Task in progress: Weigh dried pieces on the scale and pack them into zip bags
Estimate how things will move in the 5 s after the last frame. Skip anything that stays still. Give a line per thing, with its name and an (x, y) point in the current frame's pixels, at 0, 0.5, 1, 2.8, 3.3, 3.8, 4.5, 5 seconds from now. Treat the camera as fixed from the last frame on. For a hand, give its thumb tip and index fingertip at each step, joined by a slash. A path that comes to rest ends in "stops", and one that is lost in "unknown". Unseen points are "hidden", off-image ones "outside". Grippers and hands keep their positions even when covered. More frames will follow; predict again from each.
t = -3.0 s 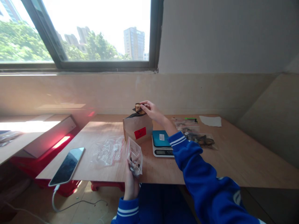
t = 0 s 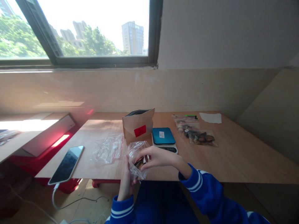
clear zip bag with red seal: (138, 160) (135, 159) (129, 159) (126, 155) (112, 146) stops
clear zip bag with red seal: (202, 138) (202, 138) (202, 138) (202, 138) (202, 137) (203, 145) (159, 164) (160, 165)
brown dried pieces: (140, 162) (142, 107) hidden hidden hidden hidden hidden hidden
left hand: (129, 155)/(141, 158) (125, 155)/(137, 153) (118, 155)/(128, 151) (116, 157)/(109, 147) (94, 146)/(91, 140) (140, 156)/(142, 152) (153, 159)/(154, 169) (156, 163)/(156, 172)
right hand: (141, 172)/(134, 164) (142, 111)/(141, 105) (141, 111)/(134, 110) (160, 147)/(157, 141) (201, 132)/(202, 130) (200, 136)/(204, 141) (158, 164)/(157, 168) (157, 168)/(157, 172)

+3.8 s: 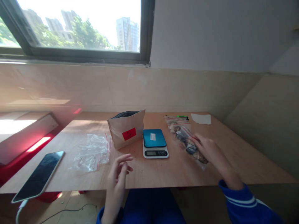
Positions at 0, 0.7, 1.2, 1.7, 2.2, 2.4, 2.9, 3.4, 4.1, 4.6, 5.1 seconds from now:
clear zip bag with red seal: (194, 148) (146, 175) (147, 176) (149, 176) (146, 174) (146, 174) (162, 167) (151, 175) (153, 176) (149, 178) (139, 169)
dark-skinned dried slices: hidden hidden hidden hidden hidden hidden hidden hidden hidden (153, 174) (153, 155)
left hand: (127, 164)/(129, 158) (141, 166)/(142, 176) (145, 170)/(144, 179) (143, 171)/(145, 180) (146, 173)/(146, 181) (147, 175)/(144, 184) (134, 171)/(145, 178) (136, 172)/(139, 162) (140, 173)/(147, 161) (134, 168)/(144, 163) (126, 165)/(133, 157)
right hand: (191, 139)/(195, 143) (147, 171)/(145, 175) (146, 176)/(146, 179) (148, 172)/(149, 178) (152, 169)/(152, 172) (151, 169)/(151, 172) (179, 161)/(177, 162) (169, 168)/(171, 163) (149, 179)/(149, 159) (150, 176)/(149, 165) (155, 155)/(156, 148)

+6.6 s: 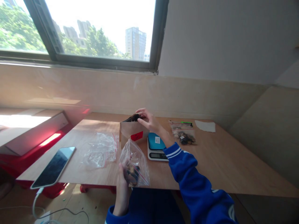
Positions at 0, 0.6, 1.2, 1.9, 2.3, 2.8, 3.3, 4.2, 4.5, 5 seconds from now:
clear zip bag with red seal: (134, 165) (131, 163) (132, 166) (131, 164) (129, 164) (128, 163) (102, 144) (105, 147) stops
clear zip bag with red seal: (185, 136) (185, 136) (185, 136) (185, 136) (185, 136) (185, 136) (185, 136) (190, 140) (182, 164) (156, 184)
dark-skinned dried slices: (131, 174) (128, 172) (132, 172) (142, 141) (140, 115) hidden hidden hidden hidden hidden
left hand: (122, 162)/(130, 157) (118, 163)/(129, 158) (122, 165)/(128, 158) (118, 165)/(129, 159) (116, 165)/(128, 160) (115, 163)/(126, 159) (99, 137)/(85, 137) (152, 172)/(157, 170) (169, 176)/(173, 173) (153, 171)/(155, 172)
right hand: (138, 119)/(135, 113) (142, 139)/(137, 144) (133, 179)/(129, 178) (144, 141)/(143, 133) (137, 117)/(135, 113) (140, 119)/(135, 115) (177, 139)/(179, 135) (189, 142)/(187, 140) (195, 154)/(195, 150) (163, 186)/(157, 177)

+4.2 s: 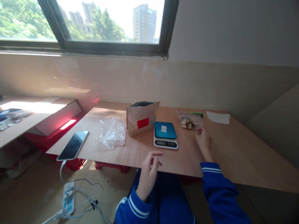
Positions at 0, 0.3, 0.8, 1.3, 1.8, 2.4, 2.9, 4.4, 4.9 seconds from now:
clear zip bag with red seal: (199, 129) (188, 150) (161, 164) (160, 172) (161, 171) (173, 166) (165, 164) (156, 161) (148, 154)
dark brown dried slices: hidden hidden hidden hidden hidden hidden hidden (161, 161) (163, 141)
left hand: (157, 156)/(162, 155) (173, 160)/(177, 158) (158, 155)/(160, 156) (160, 158)/(161, 164) (165, 164)/(162, 175) (146, 157)/(156, 152) (148, 154)/(158, 155) (142, 152)/(150, 149) (138, 152)/(143, 146)
right hand: (197, 133)/(195, 130) (202, 143)/(203, 139) (167, 168)/(162, 160) (165, 167)/(161, 159) (167, 157)/(166, 160) (189, 150)/(187, 150) (174, 153)/(175, 150) (156, 160)/(155, 152) (163, 137)/(162, 129)

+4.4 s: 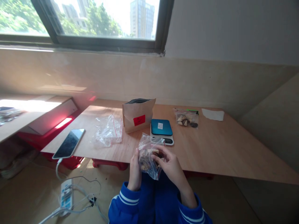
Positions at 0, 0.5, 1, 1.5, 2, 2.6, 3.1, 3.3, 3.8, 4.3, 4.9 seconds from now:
clear zip bag with red seal: (150, 156) (144, 150) (141, 149) (138, 147) (134, 148) (135, 150) (132, 149) (129, 148) (126, 147) (134, 150) (127, 147)
dark brown dried slices: (156, 156) (158, 137) (137, 98) hidden hidden hidden hidden hidden hidden hidden hidden
small dried piece: hidden hidden hidden hidden hidden hidden (140, 148) (144, 123) hidden hidden hidden
round tan dried slice: hidden hidden hidden hidden hidden hidden (129, 160) (125, 160) (123, 159) (131, 158) (141, 97)
left hand: (138, 148)/(147, 146) (134, 148)/(139, 143) (132, 149)/(136, 142) (130, 149)/(133, 142) (124, 147)/(131, 142) (123, 146)/(127, 139) (121, 147)/(124, 140) (118, 147)/(120, 140) (114, 148)/(117, 140) (120, 148)/(121, 139) (114, 147)/(115, 139)
right hand: (151, 156)/(151, 148) (158, 133)/(158, 126) (136, 96)/(133, 91) (141, 102)/(135, 103) (146, 120)/(140, 125) (134, 166)/(126, 161) (138, 152)/(136, 146) (144, 125)/(144, 121) (150, 108)/(145, 107) (128, 170)/(124, 158) (145, 95)/(142, 93)

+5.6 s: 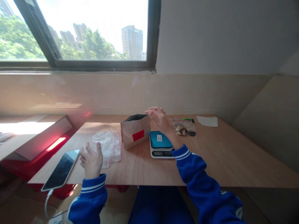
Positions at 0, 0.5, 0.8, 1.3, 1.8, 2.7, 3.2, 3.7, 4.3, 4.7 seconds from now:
zip bag of pale dried slices: (184, 128) (185, 127) (185, 127) (172, 165) (159, 171) (156, 172) (171, 169) (162, 166) (164, 173) (156, 169)
right hand: (151, 113)/(147, 115) (178, 133)/(177, 131) (185, 128)/(185, 129) (181, 151)/(179, 149) (163, 158)/(162, 158) (152, 166)/(152, 170) (180, 155)/(179, 159) (174, 157)/(177, 153) (160, 167)/(158, 154) (161, 169)/(156, 157)

